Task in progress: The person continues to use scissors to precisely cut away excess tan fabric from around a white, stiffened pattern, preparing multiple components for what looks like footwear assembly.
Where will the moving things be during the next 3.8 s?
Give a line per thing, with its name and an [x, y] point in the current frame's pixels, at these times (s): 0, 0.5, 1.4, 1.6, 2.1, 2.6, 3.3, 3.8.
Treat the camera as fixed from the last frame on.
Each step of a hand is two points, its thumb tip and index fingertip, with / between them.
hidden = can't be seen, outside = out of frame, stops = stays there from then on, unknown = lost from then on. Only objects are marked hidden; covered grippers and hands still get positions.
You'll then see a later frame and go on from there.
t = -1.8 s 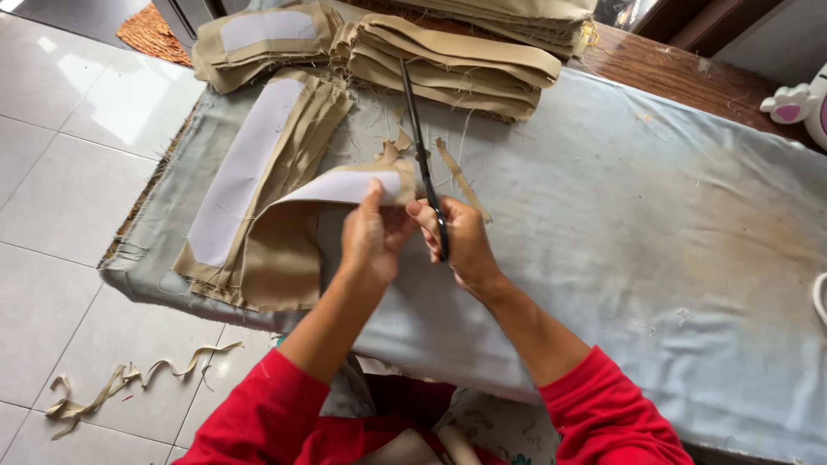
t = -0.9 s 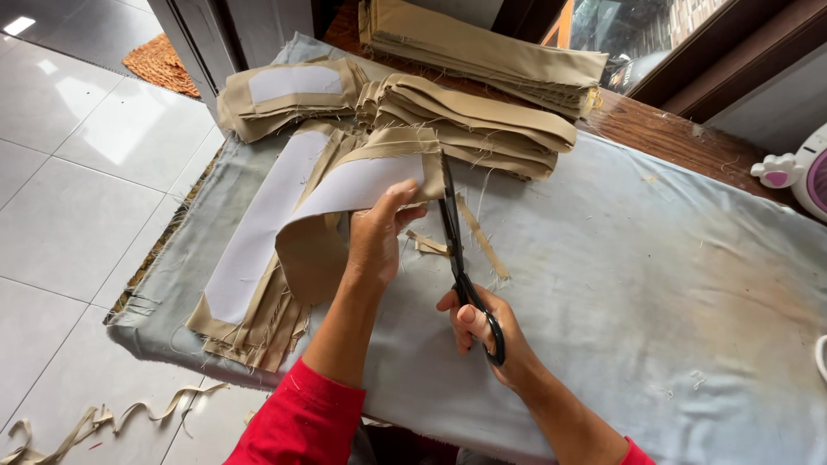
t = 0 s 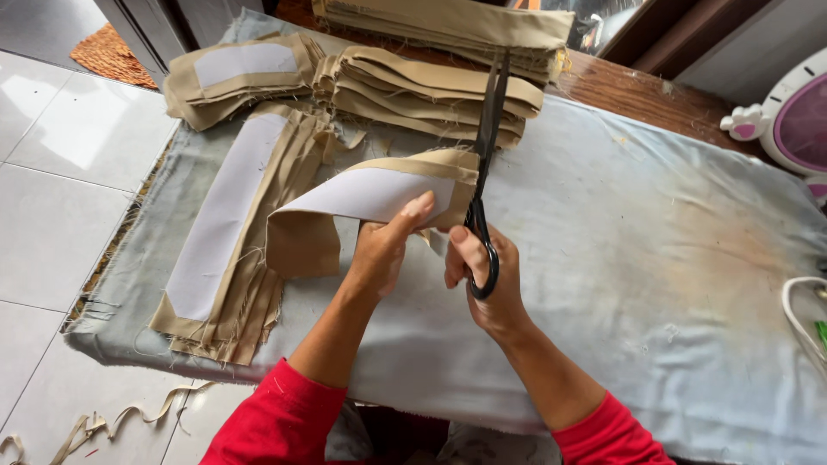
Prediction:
black tailor's scissors: [481, 181] [494, 203] [447, 229] [447, 229] [448, 231] [448, 233] [494, 258] [506, 268]
tan fabric piece with white stiffener: [349, 204] [373, 303] [356, 226] [362, 228] [365, 233] [363, 231] [387, 274] [395, 283]
left hand: [431, 209]/[429, 194] [342, 257]/[374, 181] [373, 162]/[366, 172] [384, 170]/[378, 181] [392, 176]/[382, 189] [391, 176]/[379, 189] [430, 230]/[423, 237] [433, 244]/[427, 252]
right hand: [459, 234]/[447, 253] [491, 307]/[509, 312] [463, 291]/[454, 294] [463, 290]/[454, 295] [459, 287]/[459, 298] [457, 291]/[462, 305] [517, 321]/[512, 319] [532, 335]/[528, 330]

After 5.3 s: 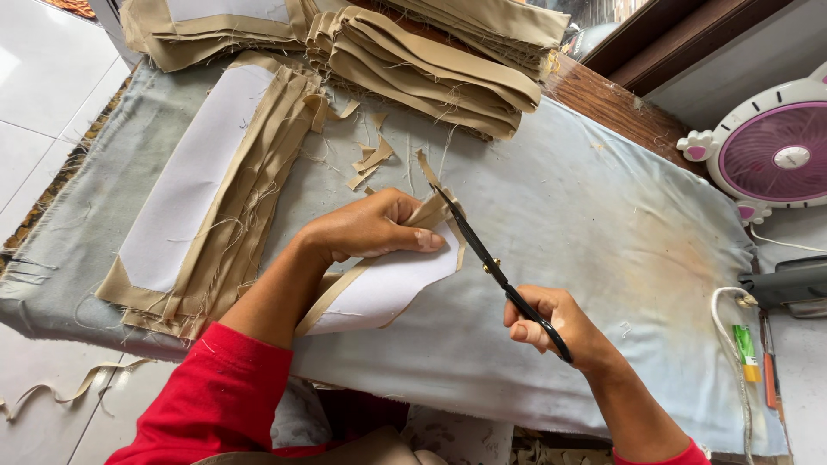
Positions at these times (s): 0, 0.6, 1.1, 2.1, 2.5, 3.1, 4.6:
black tailor's scissors: [492, 267] [502, 235] [601, 140] [457, 188] [448, 229] [450, 225] [445, 235]
tan fabric piece with white stiffener: [384, 278] [386, 288] [406, 220] [278, 87] [292, 101] [301, 107] [284, 101]
left hand: [437, 250]/[428, 259] [450, 261]/[434, 267] [320, 244]/[343, 216] [372, 81]/[388, 95] [379, 110]/[388, 106] [381, 108]/[393, 114] [375, 137]/[376, 121]
right hand: [508, 337]/[508, 333] [510, 292]/[505, 300] [563, 205]/[567, 210] [456, 252]/[448, 260] [457, 288]/[454, 296] [457, 282]/[459, 292] [456, 297]/[465, 304]

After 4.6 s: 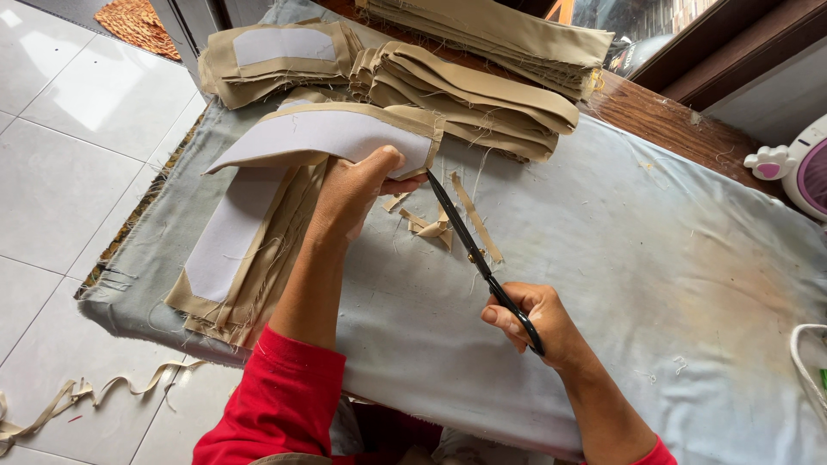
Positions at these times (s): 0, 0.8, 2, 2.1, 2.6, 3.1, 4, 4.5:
black tailor's scissors: [477, 257] [497, 256] [596, 276] [604, 278] stops
tan fabric piece with white stiffener: [326, 134] [331, 134] [479, 172] [485, 167] [466, 210] [471, 238] [445, 287] [433, 294]
left hand: [407, 165]/[410, 149] [410, 164]/[408, 152] [452, 152]/[457, 96] [400, 118]/[394, 107] [419, 179]/[429, 168] [426, 191]/[441, 192] [467, 215]/[467, 207] [465, 208]/[456, 215]
right hand: [486, 320]/[495, 327] [502, 320]/[508, 324] [517, 211]/[510, 200] [521, 186]/[518, 175] [490, 201]/[484, 199] [487, 214]/[482, 219] [484, 216]/[488, 200] [475, 225]/[466, 211]

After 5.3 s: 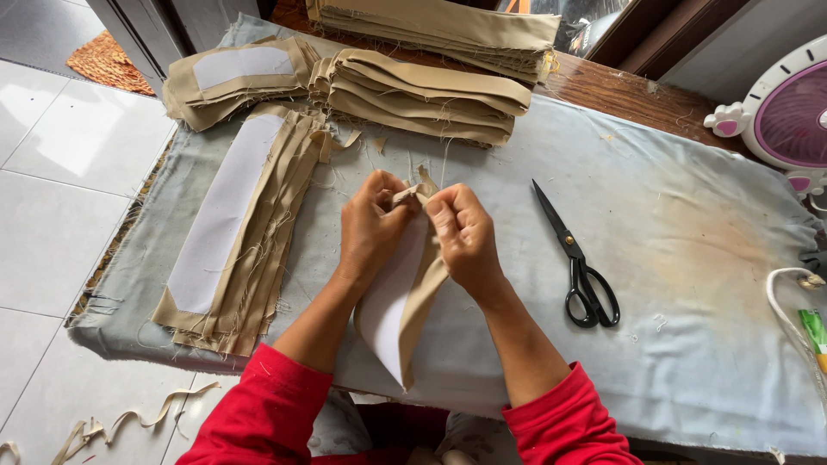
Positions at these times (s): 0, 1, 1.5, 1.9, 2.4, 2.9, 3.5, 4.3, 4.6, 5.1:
tan fabric piece with white stiffener: [401, 284] [445, 282] [431, 286] [415, 249] [396, 231] [367, 241] [363, 240] [451, 231] [414, 244] [431, 253]
left hand: [419, 212]/[410, 203] [403, 206]/[403, 185] [404, 206]/[408, 185] [367, 200]/[387, 185] [367, 180]/[372, 158] [408, 221]/[417, 207] [404, 202]/[393, 168] [358, 167]/[346, 151] [375, 183]/[365, 165] [335, 217]/[402, 177]
right hand: [434, 209]/[430, 221] [424, 235]/[423, 205] [407, 243]/[398, 234] [427, 246]/[416, 221] [448, 271]/[451, 264] [456, 245]/[453, 228] [432, 225]/[433, 229] [476, 186]/[431, 197] [421, 237]/[440, 262] [463, 254]/[482, 268]

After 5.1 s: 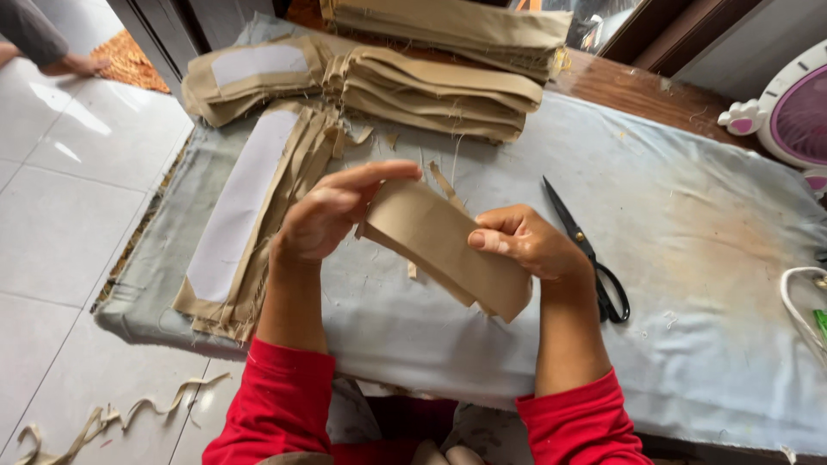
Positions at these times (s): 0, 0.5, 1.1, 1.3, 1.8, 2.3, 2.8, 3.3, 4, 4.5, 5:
tan fabric piece with white stiffener: [442, 245] [455, 235] [438, 176] [439, 175] [432, 191] [392, 209] [434, 143] [432, 80] [428, 75] hidden hidden
tan fabric piece with white stiffener: [240, 207] [240, 207] [240, 207] [240, 207] [240, 207] [240, 207] [240, 207] [240, 207] [240, 207] [280, 178] [374, 234]
left hand: [349, 208]/[414, 170] [420, 202]/[414, 158] [347, 139]/[332, 136] [337, 145]/[334, 141] [343, 198]/[344, 174] [291, 195]/[274, 197] [323, 136]/[305, 109] [373, 77]/[376, 74] [306, 153]/[267, 115] [299, 202]/[256, 157] [269, 269]/[271, 273]
right hand: [473, 247]/[492, 261] [478, 233]/[481, 248] [516, 188]/[523, 196] [523, 178]/[523, 190] [525, 211]/[523, 190] [497, 232]/[488, 226] [538, 153]/[537, 136] [510, 105]/[499, 88] [536, 124]/[507, 79] [301, 175]/[295, 167] [467, 213]/[474, 209]

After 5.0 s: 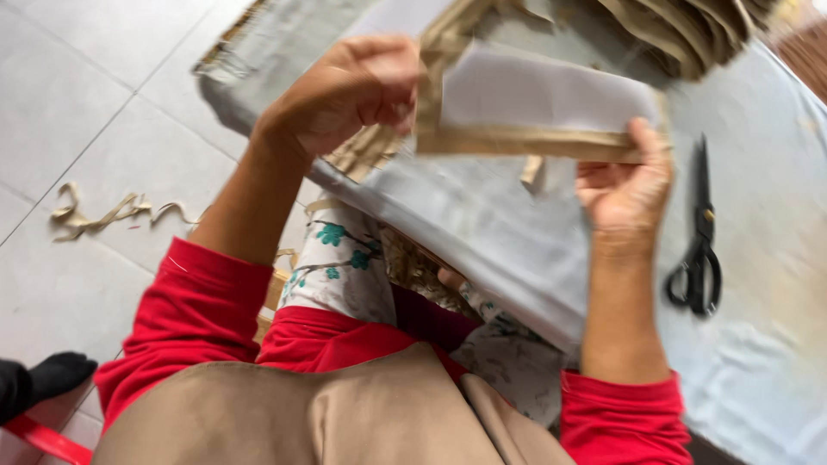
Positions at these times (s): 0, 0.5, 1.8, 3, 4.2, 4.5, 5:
black tailor's scissors: [704, 222] [704, 222] [570, 277] [533, 286] [539, 284] [532, 285] [547, 290]
tan fabric piece with white stiffener: [530, 103] [450, 121] [423, 119] [435, 150] [439, 164] [439, 163] [441, 174]
left hand: [424, 85]/[419, 92] [503, 151]/[497, 157] [529, 179]/[519, 170] [553, 199]/[549, 194] [557, 217]/[556, 220] [560, 219]/[560, 208] [546, 210]/[548, 184]
right hand: [630, 127]/[633, 128] [592, 181]/[590, 183] [563, 333]/[552, 340] [502, 354]/[497, 357] [502, 343]/[499, 357] [495, 340]/[501, 363] [513, 357]/[505, 364]

